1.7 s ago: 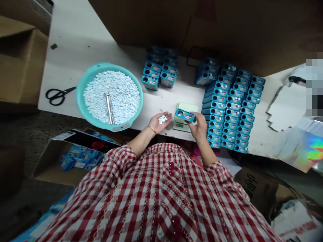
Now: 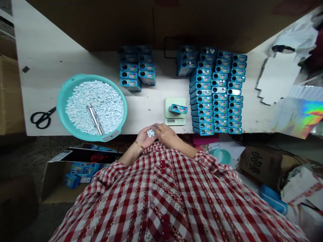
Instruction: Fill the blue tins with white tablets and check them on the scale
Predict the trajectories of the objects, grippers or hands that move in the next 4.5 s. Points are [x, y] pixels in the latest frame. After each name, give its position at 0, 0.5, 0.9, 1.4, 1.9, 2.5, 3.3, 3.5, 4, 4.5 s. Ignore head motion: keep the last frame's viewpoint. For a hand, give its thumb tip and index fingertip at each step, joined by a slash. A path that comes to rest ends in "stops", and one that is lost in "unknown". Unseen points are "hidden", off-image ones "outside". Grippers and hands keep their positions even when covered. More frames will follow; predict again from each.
blue tin: [178, 109] [178, 109] [175, 108] [147, 83] stops
blue tin: [186, 67] [186, 67] [186, 67] [186, 67] [187, 66] [173, 107] [173, 110] [174, 110] stops
handful of white tablets: [151, 133] [149, 137] [147, 134] [135, 132] [139, 131] [145, 130] [146, 132] [144, 132] [152, 131] [161, 118]
left hand: [152, 127]/[155, 124] [150, 132]/[152, 130] [147, 131]/[150, 127] [134, 129]/[135, 125] [138, 127]/[141, 124] [144, 125]/[147, 123] [145, 127]/[148, 124] [144, 127]/[148, 124] [153, 123]/[160, 119] [164, 111]/[166, 108]
right hand: [158, 134]/[151, 130] [155, 139]/[151, 139] [175, 118]/[175, 109] [152, 88]/[147, 82] [187, 69]/[185, 70] [178, 110]/[176, 111] [180, 111]/[176, 106] [182, 112]/[179, 102] [156, 132]/[150, 127] [167, 116]/[164, 115]

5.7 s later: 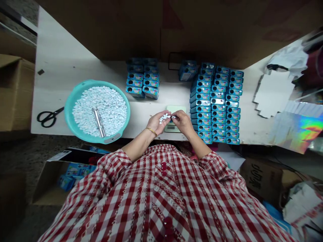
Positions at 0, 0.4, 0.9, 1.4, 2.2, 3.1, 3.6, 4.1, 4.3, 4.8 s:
handful of white tablets: [164, 118] [149, 120] [139, 128] [155, 129] [163, 121] [138, 129] [139, 130] [157, 125] [161, 124] [171, 116]
left hand: [165, 113]/[168, 111] [150, 115]/[152, 112] [140, 123]/[142, 119] [158, 123]/[161, 121] [164, 116]/[167, 113] [138, 123]/[141, 119] [139, 125]/[142, 120] [156, 119]/[162, 118] [162, 117]/[169, 115] [171, 117]/[172, 114]
right hand: [173, 118]/[171, 116] [185, 113]/[182, 113] [182, 119]/[183, 109] [159, 130]/[154, 125] [182, 115]/[178, 115] [186, 114]/[181, 113] [185, 116]/[180, 114] [176, 120]/[172, 116] [163, 125]/[160, 120] [177, 118]/[174, 115]

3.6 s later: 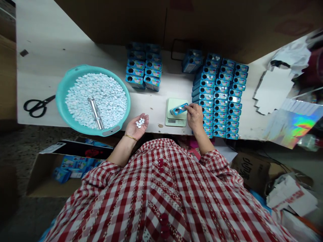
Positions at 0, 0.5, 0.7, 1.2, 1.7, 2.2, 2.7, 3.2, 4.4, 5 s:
handful of white tablets: [140, 122] [159, 118] [163, 117] [174, 109] [173, 109] [162, 111] hidden hidden hidden hidden
left hand: [140, 117]/[143, 113] [158, 112]/[165, 111] [165, 110]/[172, 108] [174, 111]/[176, 107] [175, 111]/[177, 106] [166, 113]/[166, 109] [176, 112]/[181, 112] [168, 116]/[170, 115] [120, 104]/[114, 97] [92, 103]/[95, 105]
right hand: [188, 110]/[183, 107] [179, 113]/[175, 109] [166, 119]/[163, 113] [180, 112]/[177, 109] [190, 110]/[186, 107] [195, 111]/[192, 108] [194, 119]/[191, 117] [166, 142]/[161, 140] [188, 136]/[184, 133] [186, 128]/[182, 126]

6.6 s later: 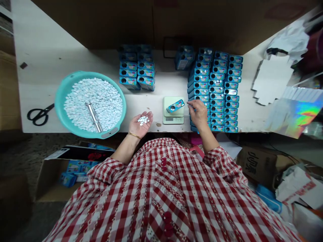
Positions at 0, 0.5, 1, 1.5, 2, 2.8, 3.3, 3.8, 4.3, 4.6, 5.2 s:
blue tin: [176, 106] [176, 106] [173, 108] [131, 88] stops
blue tin: [184, 61] [184, 61] [184, 61] [184, 61] [184, 59] [171, 109] [174, 109] [174, 109] [174, 109] [173, 110] [157, 105]
handful of white tablets: [143, 120] [141, 121] [139, 120] [130, 121] [130, 122] [146, 119] [144, 126] [154, 120] [153, 121] [155, 120] [133, 128]
left hand: [141, 115]/[145, 112] [140, 116]/[143, 112] [137, 116]/[140, 111] [128, 117]/[130, 113] [129, 118]/[130, 114] [145, 114]/[149, 111] [143, 122]/[146, 118] [154, 116]/[158, 112] [153, 117]/[157, 113] [155, 115]/[157, 114] [133, 123]/[134, 122]
right hand: [189, 105]/[186, 103] [184, 106]/[180, 104] [176, 109]/[171, 103] [137, 91]/[132, 87] [184, 62]/[183, 61] [169, 114]/[170, 115] [147, 125]/[144, 123] [164, 116]/[159, 115] [173, 110]/[170, 109] [171, 113]/[170, 103] [160, 109]/[158, 102]

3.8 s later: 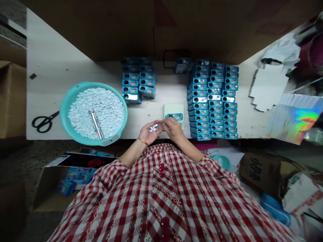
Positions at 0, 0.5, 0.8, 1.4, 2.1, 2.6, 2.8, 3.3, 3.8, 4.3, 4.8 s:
blue tin: [175, 117] [175, 117] [172, 118] [157, 113] [154, 116] [163, 116] [167, 114] [170, 116] [175, 116] stops
handful of white tablets: [154, 127] [153, 128] [155, 128] [134, 135] [146, 120] [152, 118] [156, 118] [156, 118] [143, 126] [141, 128] [145, 129]
left hand: [155, 123]/[158, 119] [154, 124]/[157, 120] [155, 122]/[158, 121] [134, 130]/[135, 129] [144, 113]/[146, 112] [153, 112]/[155, 111] [155, 112]/[156, 111] [155, 113]/[157, 112] [143, 122]/[145, 118] [142, 125]/[143, 121] [145, 127]/[147, 121]
right hand: [164, 123]/[159, 122] [173, 117]/[169, 116] [170, 121]/[169, 111] [161, 116]/[158, 110] [158, 120]/[154, 114] [161, 119]/[158, 114] [165, 120]/[161, 115] [174, 119]/[171, 111] [185, 117]/[187, 108] [196, 116]/[196, 111] [189, 118]/[191, 112]

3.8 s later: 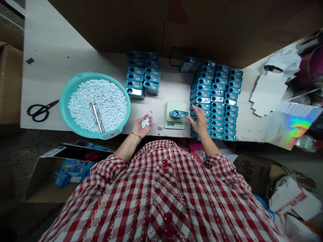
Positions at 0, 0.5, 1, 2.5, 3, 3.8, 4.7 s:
handful of white tablets: [145, 122] [144, 124] [148, 126] [154, 125] [142, 127] [156, 126] [144, 127]
left hand: [146, 118]/[148, 114] [144, 121]/[146, 117] [148, 123]/[150, 117] [155, 122]/[158, 117] [143, 124]/[145, 120] [159, 124]/[162, 118] [146, 125]/[148, 118]
right hand: [188, 116]/[190, 107] [199, 116]/[199, 111] [193, 117]/[194, 112] [183, 113]/[181, 110] [182, 120]/[187, 109] [163, 122]/[160, 119] [175, 113]/[175, 106]

